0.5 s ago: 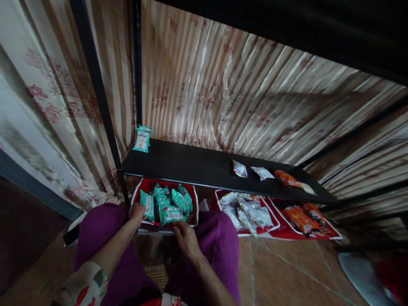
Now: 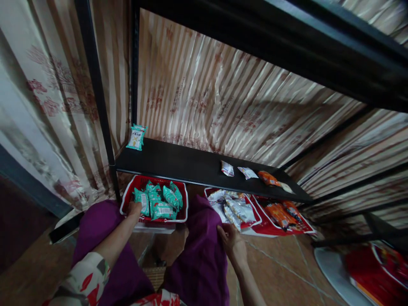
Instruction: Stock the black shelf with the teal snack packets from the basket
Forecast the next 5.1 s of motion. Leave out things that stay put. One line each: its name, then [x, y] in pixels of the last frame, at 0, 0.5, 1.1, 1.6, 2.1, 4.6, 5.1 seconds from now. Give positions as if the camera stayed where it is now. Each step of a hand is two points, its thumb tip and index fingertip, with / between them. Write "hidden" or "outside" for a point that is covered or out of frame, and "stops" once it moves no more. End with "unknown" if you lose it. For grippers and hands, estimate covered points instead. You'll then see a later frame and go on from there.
teal snack packet: [142, 201] [141, 198] [141, 189] [139, 186] [145, 184] [157, 162] [156, 143]
left hand: [143, 200]/[140, 202] [137, 206]/[139, 202] [139, 201]/[139, 197] [136, 201]/[136, 197] [141, 198]/[139, 193] [158, 171]/[158, 176] [157, 156]/[155, 160]
right hand: [220, 226]/[219, 229] [211, 203]/[210, 203] [209, 196]/[207, 203] [208, 203]/[206, 213] [203, 180]/[205, 189] [164, 169]/[162, 168] [160, 156]/[160, 156]

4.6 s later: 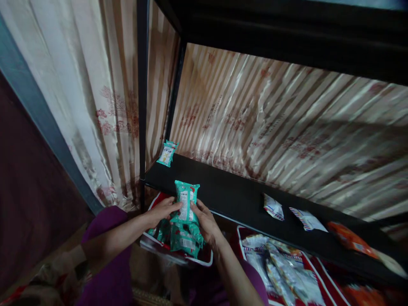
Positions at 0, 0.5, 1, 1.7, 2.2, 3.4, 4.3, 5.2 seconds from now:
teal snack packet: [186, 201] [186, 178] [181, 172] [178, 165] [173, 161] [169, 165] [168, 162] [166, 156]
left hand: [185, 203]/[183, 206] [184, 180]/[182, 183] unknown
right hand: [192, 202]/[188, 198] [188, 181]/[187, 180] [183, 177]/[182, 176] [178, 171]/[181, 169] [176, 170]/[176, 166] [172, 170]/[171, 171] [168, 168]/[169, 168] [167, 164]/[167, 162]

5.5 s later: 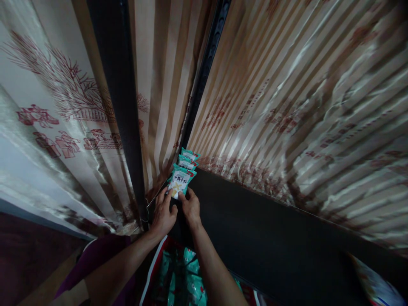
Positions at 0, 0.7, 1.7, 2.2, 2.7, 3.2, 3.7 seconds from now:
right hand: [181, 193]/[182, 186] [184, 192]/[191, 186] [179, 182]/[185, 174] [194, 176]/[196, 172] [196, 173]/[194, 168] [219, 231]/[215, 219] outside

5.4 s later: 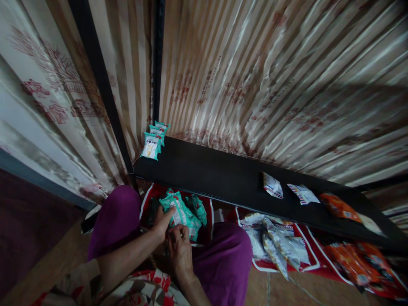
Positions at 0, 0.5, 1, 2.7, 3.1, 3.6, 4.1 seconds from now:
left hand: [175, 206]/[171, 206] [175, 205]/[171, 201] [177, 204]/[174, 201] [164, 207]/[163, 198] [162, 207]/[164, 203] [160, 205]/[163, 205] [168, 208]/[169, 206]
right hand: [174, 236]/[168, 233] [181, 217]/[183, 210] [178, 216]/[177, 210] unknown

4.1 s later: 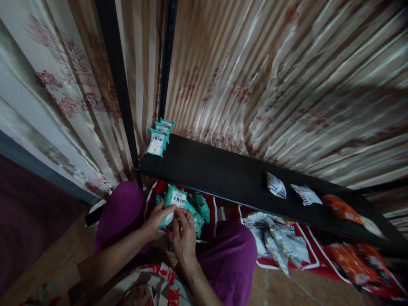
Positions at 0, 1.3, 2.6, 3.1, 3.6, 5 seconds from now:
teal snack packet: [175, 206] [170, 195] [164, 175] [163, 169] [158, 157] [152, 151]
left hand: [176, 205]/[176, 203] [169, 202]/[167, 190] [160, 181]/[159, 175] [155, 178]/[152, 171] [151, 179]/[153, 164] [152, 177]/[153, 161]
right hand: [177, 219]/[173, 208] [171, 209]/[175, 199] [163, 178]/[164, 175] [161, 171]/[163, 168] [158, 160]/[161, 156] [155, 154]/[162, 149]

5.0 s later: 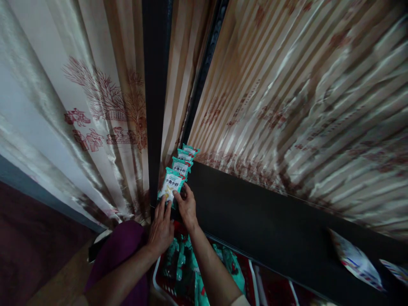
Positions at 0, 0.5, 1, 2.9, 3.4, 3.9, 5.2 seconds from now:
teal snack packet: hidden hidden [234, 277] [215, 282] [219, 291] [218, 284] [226, 275]
left hand: [169, 221]/[172, 201] [189, 247]/[189, 255] [218, 295]/[221, 292] [210, 282]/[208, 277] [212, 288]/[210, 281] [214, 285]/[212, 275] [233, 279]/[224, 269]
right hand: [176, 192]/[183, 183] [221, 240]/[211, 236] [237, 283]/[239, 270] unknown

